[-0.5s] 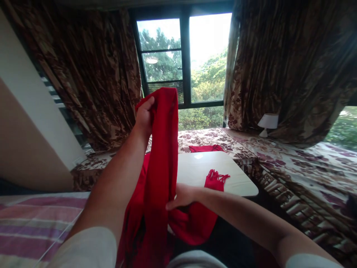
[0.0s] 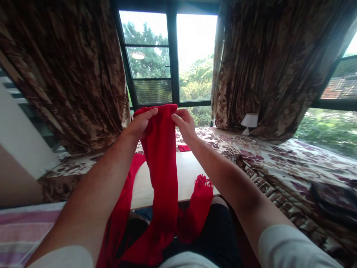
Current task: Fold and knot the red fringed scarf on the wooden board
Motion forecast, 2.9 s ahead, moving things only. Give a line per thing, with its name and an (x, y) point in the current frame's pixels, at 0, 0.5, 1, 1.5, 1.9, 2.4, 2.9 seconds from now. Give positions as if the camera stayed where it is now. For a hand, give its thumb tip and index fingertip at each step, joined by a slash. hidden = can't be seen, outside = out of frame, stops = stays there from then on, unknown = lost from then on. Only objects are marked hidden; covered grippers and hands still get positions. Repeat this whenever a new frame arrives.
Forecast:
red fringed scarf: (163, 164) (164, 167) (171, 162) (171, 156) (169, 151) (168, 155) (170, 167)
right hand: (172, 114)/(175, 114) (169, 124)/(168, 124) (171, 108)/(173, 111) (180, 95)/(179, 101) (173, 103)/(172, 102) (174, 116)/(175, 108) (172, 120)/(173, 117)

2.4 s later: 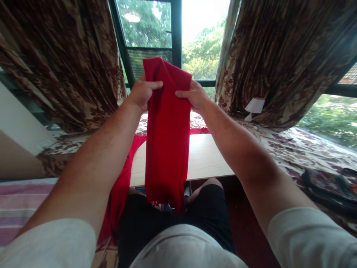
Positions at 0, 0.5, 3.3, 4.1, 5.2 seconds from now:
red fringed scarf: (167, 136) (169, 148) (169, 138) (169, 141) (170, 142)
left hand: (165, 80)/(161, 75) (154, 109)/(158, 107) unknown
right hand: (175, 90)/(177, 80) (173, 95)/(174, 92) (197, 143)/(199, 138) (188, 156)/(195, 152) (198, 146)/(198, 147)

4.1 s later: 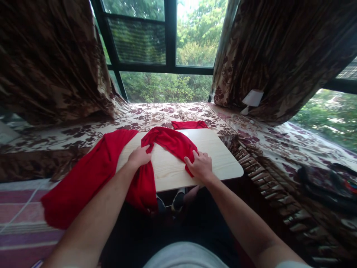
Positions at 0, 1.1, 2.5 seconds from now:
left hand: (150, 153)/(148, 144) (145, 164)/(146, 163) (146, 164)/(147, 162)
right hand: (187, 157)/(194, 150) (198, 144)/(198, 145) (192, 156)/(190, 154)

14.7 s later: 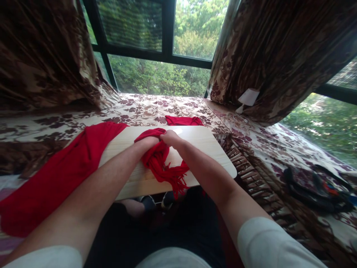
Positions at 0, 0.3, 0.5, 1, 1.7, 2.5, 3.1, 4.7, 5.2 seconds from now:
red fringed scarf: (158, 155) (164, 153) (164, 156) (163, 155) (163, 156) (164, 147) (161, 150) (163, 162) (163, 160)
right hand: (158, 135)/(160, 138) (165, 127)/(168, 126) (161, 132)/(161, 129) (164, 145)/(165, 145) (162, 133)/(159, 129) (170, 170)/(172, 163) (162, 155)/(165, 147) (160, 150)/(159, 150) (158, 151)/(152, 142)

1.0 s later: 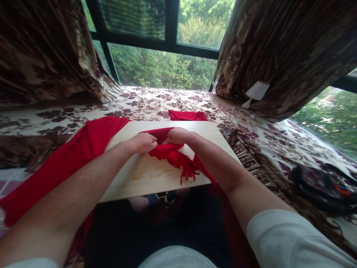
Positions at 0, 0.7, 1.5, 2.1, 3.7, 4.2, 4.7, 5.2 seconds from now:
red fringed scarf: (167, 152) (168, 153) (169, 144) (166, 147) (168, 159) (168, 157) (166, 151) (165, 152)
left hand: (157, 143)/(155, 147) (164, 135)/(165, 127) (173, 155)/(173, 146) (168, 146)/(170, 146) (166, 152)/(165, 152) (162, 148)/(163, 150) (151, 136)/(141, 128) (155, 137)/(151, 131)
right hand: (169, 142)/(169, 141) (167, 129)/(164, 124) (175, 168)/(178, 161) (167, 152)/(170, 144) (164, 146)/(164, 147) (162, 147)/(156, 138) (171, 132)/(170, 127) (171, 136)/(172, 130)

